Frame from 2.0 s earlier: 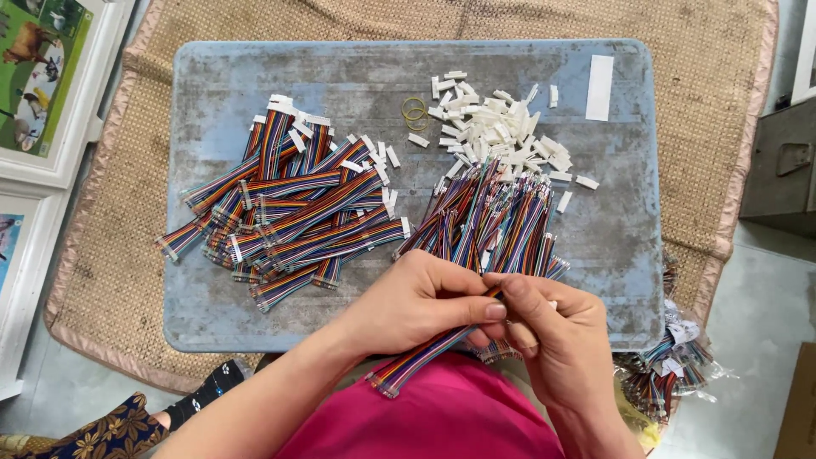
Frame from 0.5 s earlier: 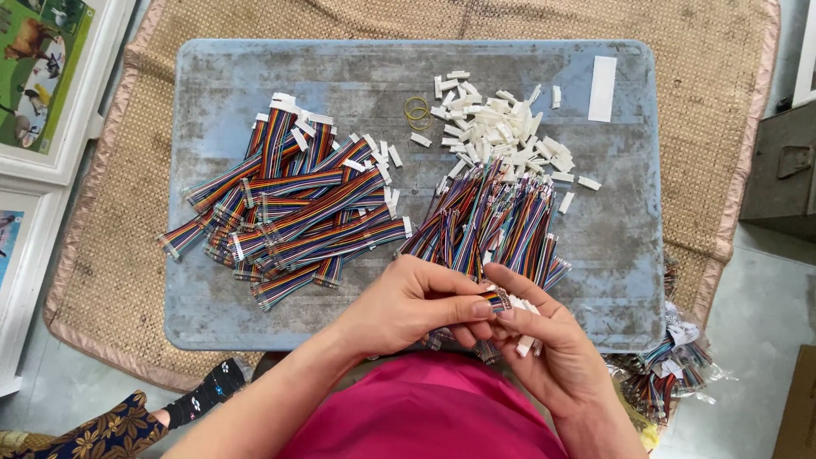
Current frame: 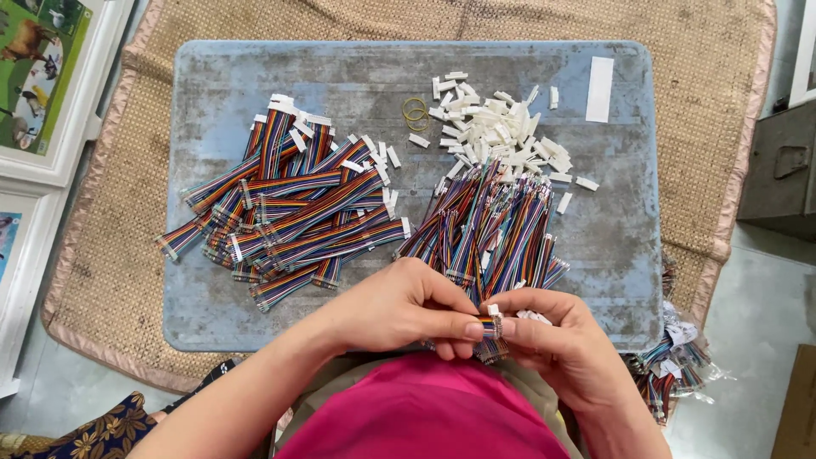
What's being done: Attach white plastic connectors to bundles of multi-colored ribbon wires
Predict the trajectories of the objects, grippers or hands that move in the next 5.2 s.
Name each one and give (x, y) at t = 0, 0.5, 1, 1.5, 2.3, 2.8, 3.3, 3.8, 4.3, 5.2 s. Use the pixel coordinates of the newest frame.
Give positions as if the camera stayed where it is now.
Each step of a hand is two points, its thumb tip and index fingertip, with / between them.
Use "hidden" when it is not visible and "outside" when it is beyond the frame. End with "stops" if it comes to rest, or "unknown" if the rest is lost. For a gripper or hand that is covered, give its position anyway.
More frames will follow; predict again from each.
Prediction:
rainbow ribbon cable: (427, 334) (421, 336) (422, 337) (419, 332) (421, 328) (421, 325) (419, 324) (418, 322) (423, 317) (426, 319)
left hand: (480, 331)/(480, 346) (475, 334)/(467, 349) (478, 334)/(469, 349) (475, 329)/(468, 346) (475, 326)/(467, 341) (473, 329)/(458, 339) (474, 328)/(456, 339) (477, 322)/(465, 339) (469, 298)/(463, 312) (470, 300)/(458, 309)
right hand: (501, 328)/(491, 311) (507, 330)/(490, 313) (509, 332)/(492, 314) (507, 329)/(493, 314) (499, 327)/(498, 311) (497, 324)/(493, 309) (497, 321)/(494, 307) (485, 322)/(484, 311) (494, 316)/(488, 306) (497, 315)/(496, 304)

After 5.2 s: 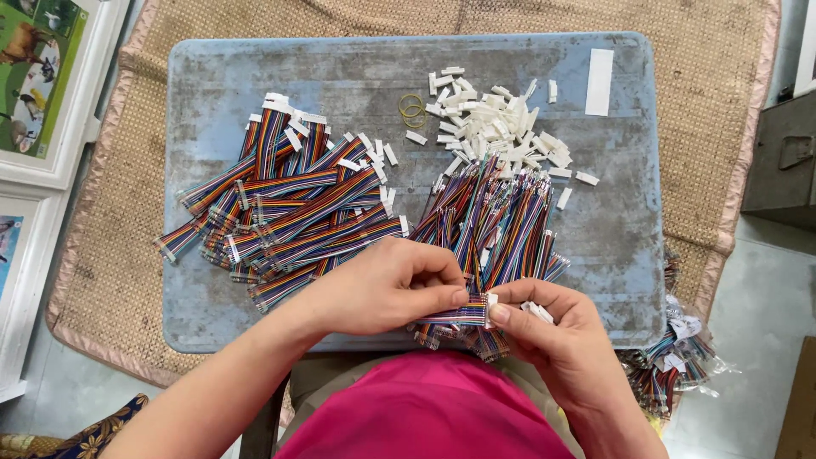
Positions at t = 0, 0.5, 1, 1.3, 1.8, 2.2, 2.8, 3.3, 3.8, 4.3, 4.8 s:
rainbow ribbon cable: (421, 319) (421, 322) (422, 324) (419, 323) (416, 316) (416, 299) (344, 233) (313, 220) stops
rainbow ribbon cable: hidden hidden hidden hidden hidden hidden hidden (481, 311) (510, 285) (509, 214) (473, 219)
white plastic connector: (492, 306) (491, 311) (492, 314) (488, 313) (488, 307) (484, 302) (414, 215) (374, 188) stops
handful of white connectors: (537, 312) (536, 313) (533, 314) (530, 314) (532, 317) (528, 309) (561, 300) (534, 346) (556, 335) (548, 317) (544, 323)
left hand: (465, 299)/(454, 308) (469, 299)/(457, 311) (467, 301)/(457, 313) (472, 302)/(462, 314) (471, 310)/(445, 331) (465, 310)/(437, 320) (404, 225)/(392, 237) (471, 287)/(475, 268) (508, 303)/(543, 298) (508, 303)/(539, 283) (510, 287)/(524, 275)
right hand: (494, 313)/(493, 302) (495, 316)/(494, 309) (496, 317)/(492, 311) (493, 318)/(490, 311) (484, 318)/(489, 310) (487, 308)/(493, 297) (514, 285)/(513, 296) (489, 344)/(503, 365) (531, 339)/(547, 360) (508, 303)/(493, 311) (502, 307)/(508, 329)

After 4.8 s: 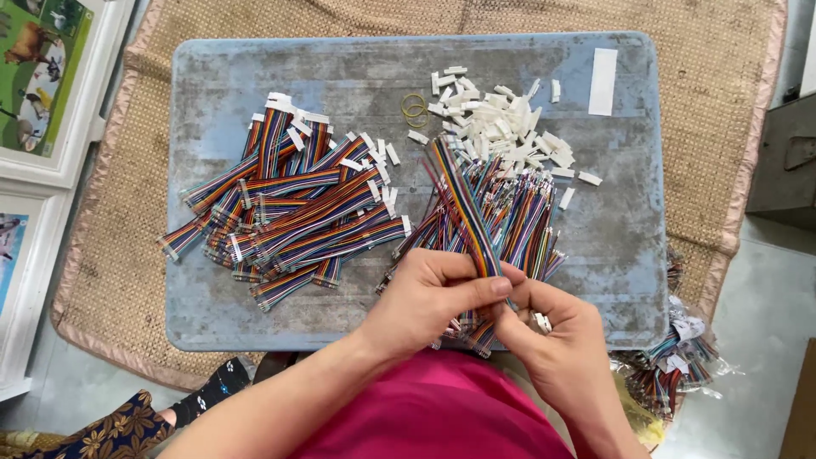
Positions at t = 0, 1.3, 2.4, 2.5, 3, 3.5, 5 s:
rainbow ribbon cable: (469, 219) (440, 333) (427, 293) (423, 304) (425, 319) (415, 324) (411, 317)
handful of white connectors: (541, 323) (563, 288) (521, 301) (522, 303) (525, 311) (535, 312) (532, 313)
left hand: (506, 287)/(519, 275) (497, 294)/(494, 310) (469, 263)/(481, 267) (475, 279)/(480, 294) (478, 306)/(486, 315) (473, 318)/(474, 332) (472, 318)/(458, 329)
right hand: (499, 308)/(505, 329) (512, 255)/(483, 257) (513, 278)/(491, 246) (504, 281)/(490, 257) (493, 293)/(487, 264) (499, 309)/(487, 297) (496, 312)/(488, 300)

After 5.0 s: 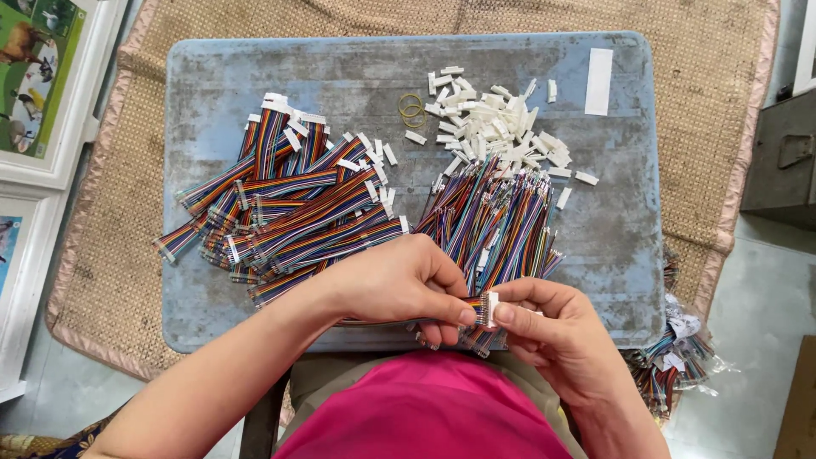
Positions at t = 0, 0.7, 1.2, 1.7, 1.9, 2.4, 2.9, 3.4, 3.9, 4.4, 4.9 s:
rainbow ribbon cable: (414, 319) (411, 320) (410, 317) (410, 303) (405, 300) (296, 183) stops
rainbow ribbon cable: hidden hidden hidden hidden hidden (508, 247) (488, 242) (575, 240) (508, 225) (475, 252) (452, 330)
white plastic connector: (491, 309) (483, 306) (483, 307) (478, 300) (477, 295) (347, 137) stops
handful of white connectors: (535, 315) (527, 319) (528, 321) (521, 314) (518, 311) hidden hidden hidden (540, 330) (520, 345) hidden
left hand: (475, 320)/(461, 331) (472, 319)/(454, 336) (470, 312)/(445, 334) (461, 308)/(436, 327) (465, 302)/(445, 322) (459, 273)/(424, 259) (481, 313)/(467, 302) (459, 246)/(477, 232) (515, 306)/(536, 291) (488, 252)/(503, 259) (514, 302)/(506, 321)
right hand: (499, 314)/(491, 301) (480, 317)/(485, 306) (479, 317)/(482, 310) (476, 307)/(480, 301) (476, 303)/(478, 297) (522, 263)/(507, 261) (480, 287)/(473, 300) (564, 363)/(521, 351) (498, 313)/(502, 342) (476, 341)/(470, 354) (535, 272)/(499, 260)

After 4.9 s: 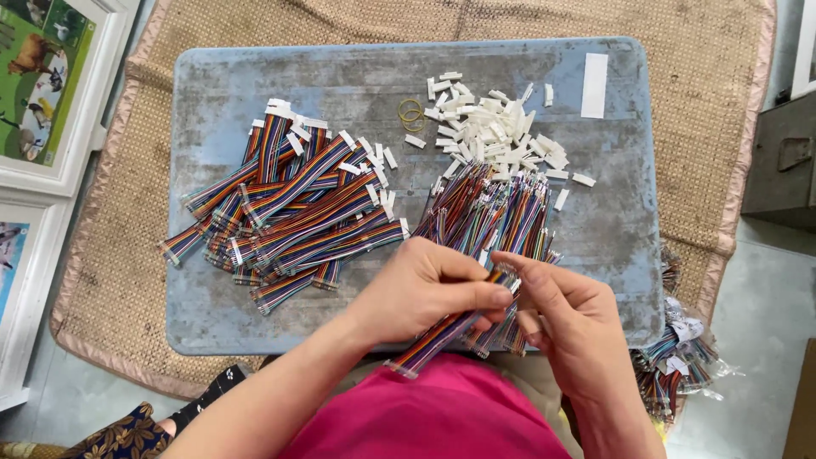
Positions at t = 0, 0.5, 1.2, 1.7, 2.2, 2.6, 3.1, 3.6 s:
rainbow ribbon cable: (449, 325) (442, 332) (442, 333) (450, 306) (451, 310) (451, 315) (447, 315) (423, 323)
left hand: (509, 296)/(501, 315) (498, 306)/(495, 320) (505, 304)/(506, 321) (490, 289)/(497, 297) (491, 290)/(498, 299) (492, 295)/(494, 311) (486, 293)/(493, 306) (472, 306)/(476, 322)
right hand: (529, 267)/(494, 258) (523, 272)/(498, 283) (510, 280)/(486, 277) (524, 270)/(505, 306) (515, 282)/(507, 317) (519, 287)/(500, 292) (522, 277)/(484, 276) (496, 287)/(484, 267)

